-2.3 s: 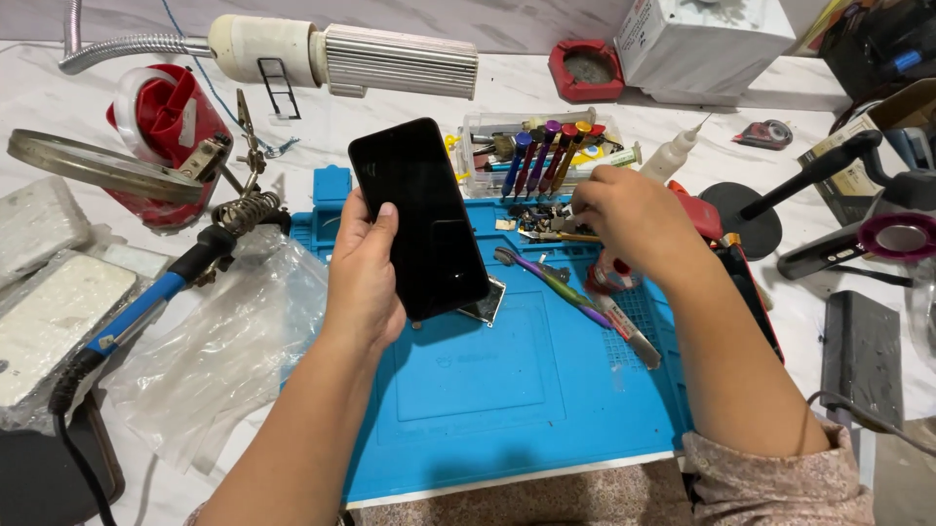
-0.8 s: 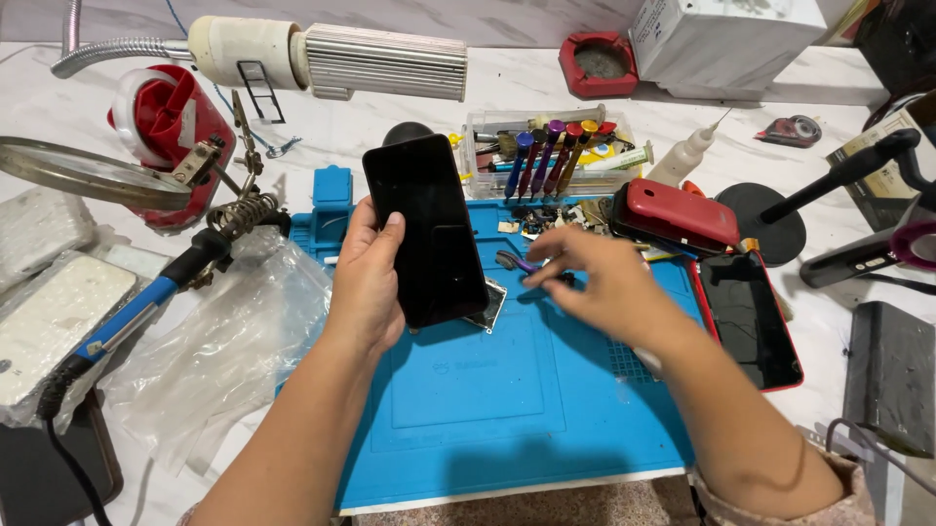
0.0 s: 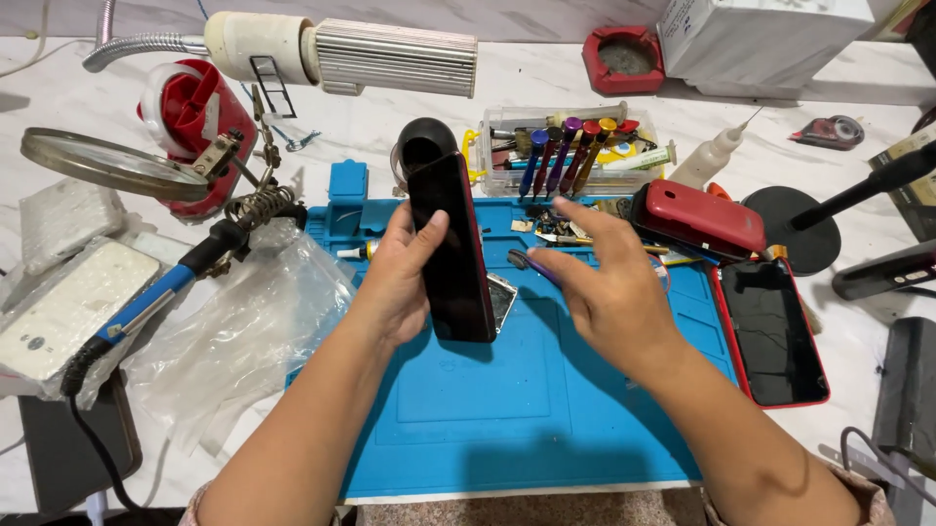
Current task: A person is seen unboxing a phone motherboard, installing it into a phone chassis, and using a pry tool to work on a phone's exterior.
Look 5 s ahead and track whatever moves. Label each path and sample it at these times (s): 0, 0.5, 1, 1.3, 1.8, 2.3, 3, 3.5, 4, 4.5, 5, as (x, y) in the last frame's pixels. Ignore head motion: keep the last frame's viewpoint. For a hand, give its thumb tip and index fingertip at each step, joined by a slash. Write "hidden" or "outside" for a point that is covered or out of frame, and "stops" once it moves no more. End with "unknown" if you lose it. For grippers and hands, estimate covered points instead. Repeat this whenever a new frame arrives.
red-edged smartphone with black screen: (452, 248) (516, 268) (553, 286) (560, 282) (572, 275) (562, 288) (567, 287) (558, 283) (557, 283) (563, 266) (573, 256)
SIM ejector pin on blue string: (303, 142) (303, 142) (303, 142) (303, 142) (303, 142) (357, 155) (507, 192) (502, 224) (504, 227) (489, 230) (410, 199)
left hand: (444, 220)/(444, 198) (486, 267)/(481, 212) (502, 294)/(519, 229) (485, 267)/(494, 213) (390, 182)/(370, 148) (324, 146)/(326, 150) (491, 202)/(492, 193) (498, 225)/(502, 221) (496, 226)/(500, 226) (485, 230)/(487, 233) (412, 208)/(415, 206)
right hand: (560, 257)/(535, 253) (538, 287)/(541, 225) (566, 257)/(545, 249) (575, 252)/(553, 246) (600, 241)/(571, 248) (595, 253)/(568, 247) (577, 263)/(556, 245) (568, 266)/(554, 248) (562, 269)/(551, 244) (561, 271)/(594, 200) (574, 254)/(605, 184)

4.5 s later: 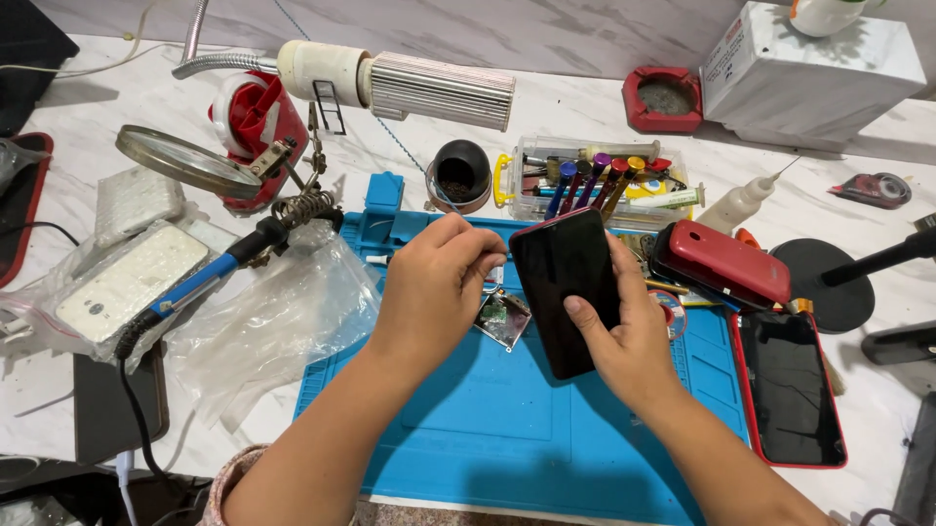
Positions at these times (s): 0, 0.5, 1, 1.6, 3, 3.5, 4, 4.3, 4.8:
red-edged smartphone with black screen: (570, 292) (582, 283) (569, 289) (561, 290) (578, 282) (539, 300) (546, 294) (550, 288) (558, 296)
SIM ejector pin on blue string: (497, 251) (432, 214) (500, 244) (503, 261) hidden hidden hidden hidden hidden
left hand: (498, 250)/(501, 253) (436, 222)/(438, 220) (500, 251)/(500, 228) (502, 265)/(481, 257) (505, 292)/(505, 289) (527, 282)/(535, 252) (519, 276)/(531, 242) (505, 269)/(531, 238) (516, 282)/(535, 250)
right hand: (568, 296)/(606, 233) (583, 282)/(619, 219) (569, 292)/(600, 240) (559, 294)/(592, 248) (591, 278)/(599, 241) (584, 290)/(564, 264) (578, 301)/(565, 274) (590, 291)/(575, 265) (580, 284)/(574, 259)

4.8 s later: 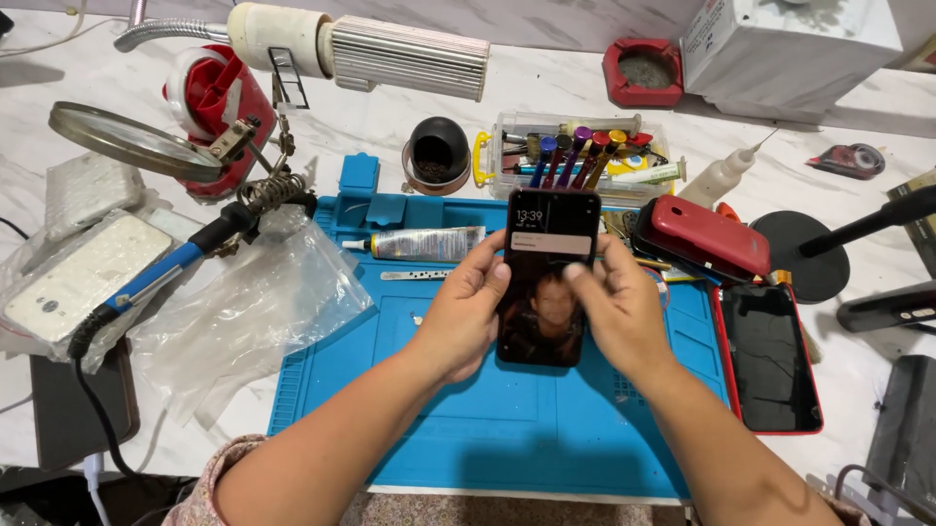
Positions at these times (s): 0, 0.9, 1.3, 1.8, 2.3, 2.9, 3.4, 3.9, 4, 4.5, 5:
red-edged smartphone with black screen: (547, 278) (533, 265) (532, 266) (496, 283) (465, 256) (492, 288) (506, 342) (497, 346) (478, 355) (455, 354) (467, 365)
flat metal pry tool with red label: (651, 364) (651, 364) (651, 364) (651, 364) (651, 364) (592, 336) (545, 368) (639, 379) (634, 399) (524, 454) (615, 379)
left hand: (503, 265)/(522, 230) (490, 253)/(507, 217) (487, 252)/(507, 218) (508, 255)/(489, 228) (461, 227)/(450, 211) (500, 263)/(473, 246) (484, 308)/(528, 285) (483, 341)/(513, 283) (455, 354)/(505, 269) (438, 318)/(496, 303) (461, 340)/(529, 305)
right hand: (569, 264)/(562, 239) (548, 283)/(544, 235) (521, 330)/(534, 242) (620, 269)/(615, 249) (606, 300)/(594, 267) (638, 363)/(621, 312) (563, 379)/(575, 400) (710, 369)/(659, 350) (652, 374)/(661, 367) (542, 415)/(538, 388) (617, 339)/(621, 321)

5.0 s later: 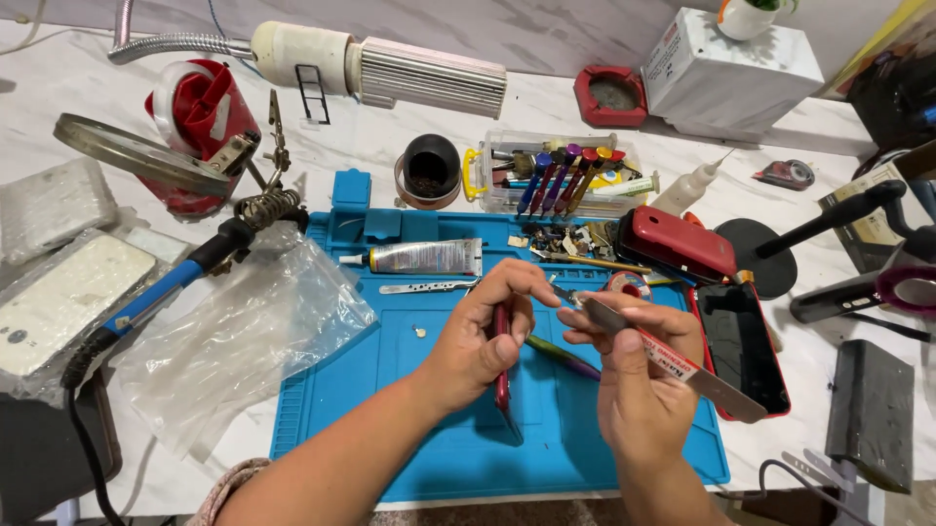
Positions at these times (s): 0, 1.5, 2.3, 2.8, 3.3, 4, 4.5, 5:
red-edged smartphone with black screen: (505, 365) (514, 345) (520, 343) (516, 330) (514, 324) (516, 325) (506, 324) (502, 321)
flat metal pry tool with red label: (670, 358) (610, 415) (655, 391) (614, 398) (617, 405) (640, 401) (596, 401) (593, 405)
left hand: (507, 339)/(552, 307) (485, 281)/(479, 310) (531, 305)/(501, 311) (508, 275)/(480, 293) (504, 269)/(483, 287) (495, 268)/(481, 288) (500, 268)/(483, 287) (497, 263)/(477, 281)
right hand: (632, 334)/(631, 318) (562, 368)/(562, 357) (607, 348)/(590, 334) (573, 362)/(556, 325) (567, 364)/(559, 319) (593, 358)/(570, 319) (563, 360)/(554, 316) (559, 361)/(552, 318)

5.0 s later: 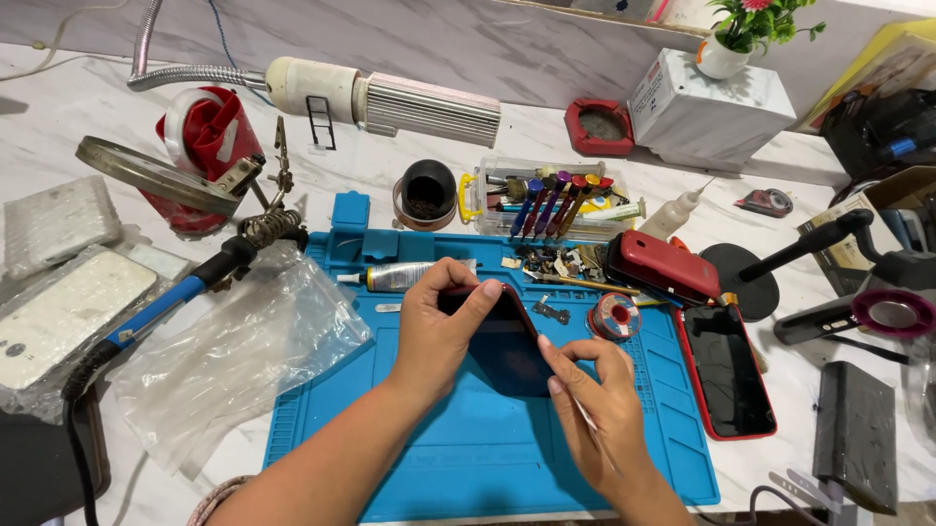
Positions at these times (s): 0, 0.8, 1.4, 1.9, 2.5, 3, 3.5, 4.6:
red-edged smartphone with black screen: (500, 339) (484, 379) (518, 348) (518, 347) (513, 339) (511, 339) (527, 343) (544, 356)
flat metal pry tool with red label: (588, 418) (630, 459) (649, 417) (627, 338) (617, 353) (624, 363) (692, 359) (693, 373)
left hand: (495, 283)/(476, 300) (451, 360)/(467, 316) (522, 319)/(517, 303) (503, 309)/(507, 315) (495, 303)/(506, 314) (494, 305)/(506, 315) (554, 359)/(537, 315) (572, 375)/(555, 347)
right hand: (554, 379)/(548, 336) (575, 423)/(554, 392) (589, 381)/(575, 363) (552, 327)/(552, 318) (541, 326)/(539, 314) (539, 329)/(545, 326) (594, 334)/(595, 333) (601, 355)/(588, 351)

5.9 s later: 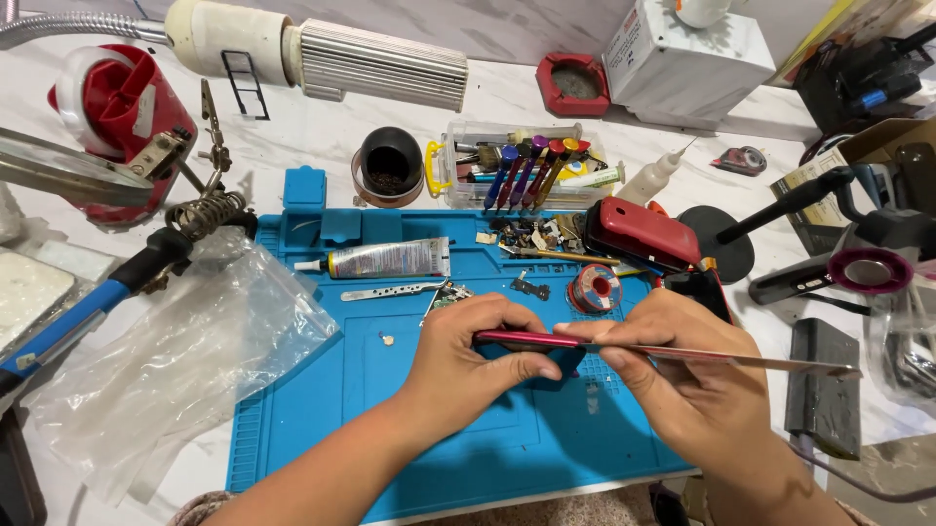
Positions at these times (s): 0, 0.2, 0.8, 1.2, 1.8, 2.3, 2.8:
red-edged smartphone with black screen: (532, 352) (533, 355) (532, 354) (527, 352) (522, 337) (512, 331) (503, 322)
flat metal pry tool with red label: (724, 359) (720, 334) (673, 367) (640, 387) (651, 376) (641, 377) (641, 357)
left hand: (563, 370)/(544, 341) (566, 372)/(547, 343) (563, 371)/(546, 341) (558, 364)/(548, 338) (547, 346)/(531, 326) (527, 326)/(509, 311) (487, 278)/(490, 266)
right hand: (605, 347)/(600, 341) (620, 340)/(593, 324) (613, 355)/(604, 352) (599, 355)/(591, 354) (599, 343)/(595, 335) (581, 351)/(578, 344) (586, 347)/(578, 357)

